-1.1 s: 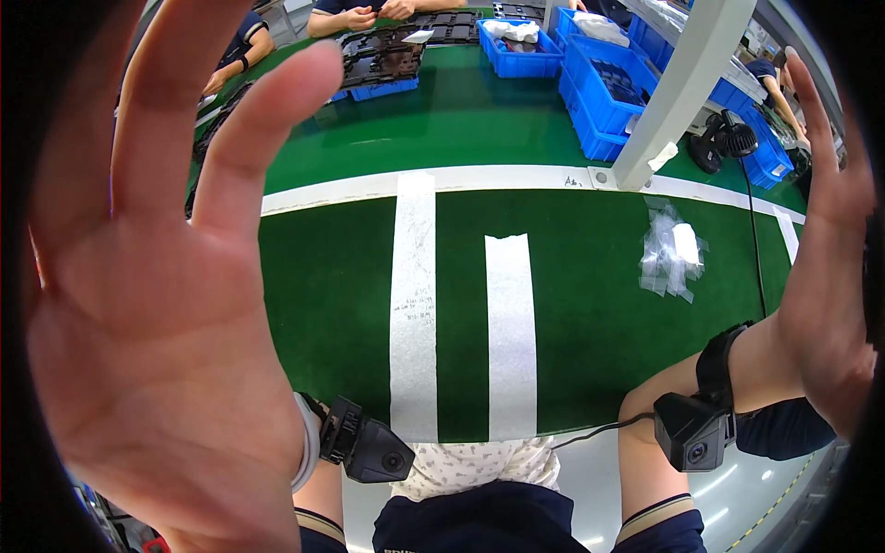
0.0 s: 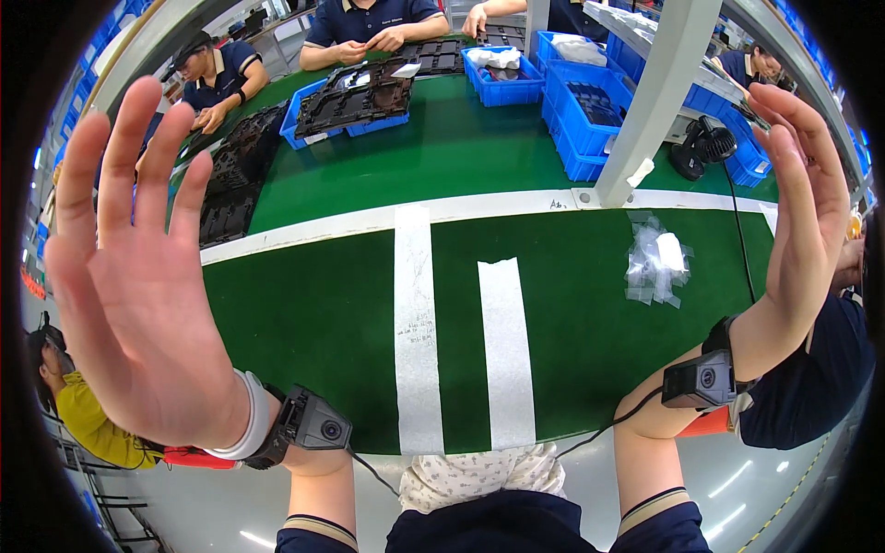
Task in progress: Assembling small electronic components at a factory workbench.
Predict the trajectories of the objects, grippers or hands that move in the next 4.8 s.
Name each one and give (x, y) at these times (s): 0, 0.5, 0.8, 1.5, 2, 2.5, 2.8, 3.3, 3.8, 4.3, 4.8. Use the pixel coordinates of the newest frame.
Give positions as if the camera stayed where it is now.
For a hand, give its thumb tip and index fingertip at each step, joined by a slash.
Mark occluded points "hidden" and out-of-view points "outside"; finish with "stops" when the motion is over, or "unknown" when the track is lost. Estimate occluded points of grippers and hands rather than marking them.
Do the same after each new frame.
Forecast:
right hand: (777, 144)/(762, 84) (522, 260)/(523, 254) (511, 281)/(510, 275) (510, 287)/(508, 282) (512, 291)/(508, 284) (512, 291)/(508, 284) (511, 292)/(506, 283) (512, 293)/(505, 286) stops

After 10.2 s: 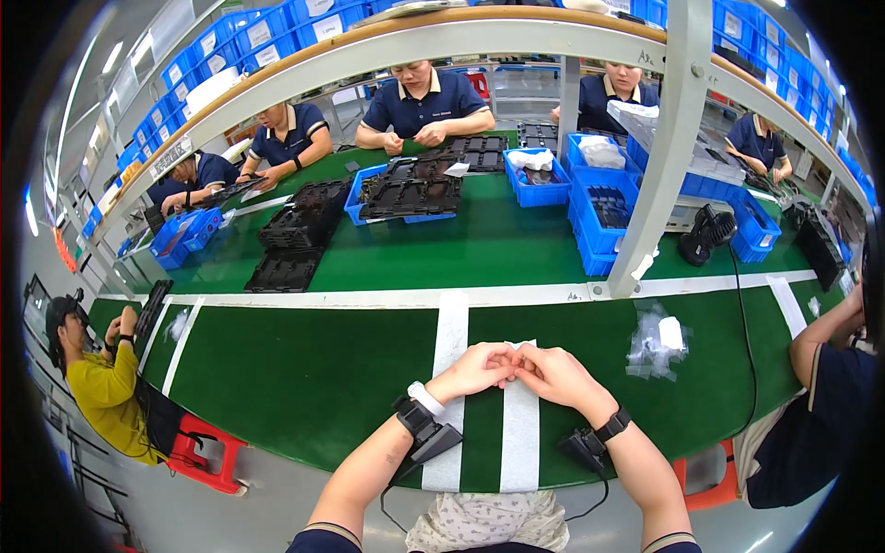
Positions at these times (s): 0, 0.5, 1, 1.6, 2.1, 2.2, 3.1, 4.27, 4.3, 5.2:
right hand: (522, 372)/(522, 365) (522, 373)/(518, 363) (521, 372)/(518, 361) (521, 372)/(521, 363) (524, 361)/(524, 356) (528, 354)/(527, 349) unknown

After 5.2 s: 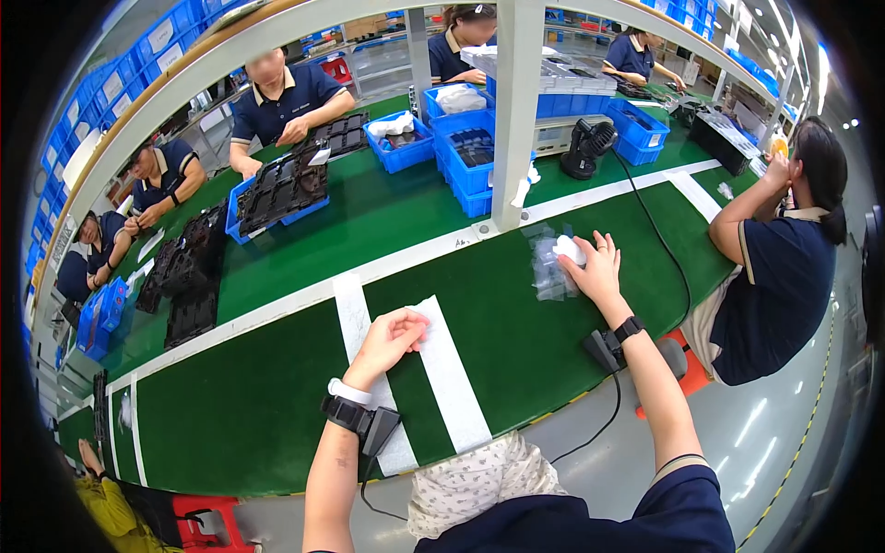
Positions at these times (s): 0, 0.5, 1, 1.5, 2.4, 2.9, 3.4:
right hand: (561, 260)/(577, 240) (570, 249)/(580, 232) (560, 263)/(565, 237) (473, 295)/(461, 277) (447, 310)/(441, 308) (446, 313)/(440, 309) (447, 318)/(440, 313)

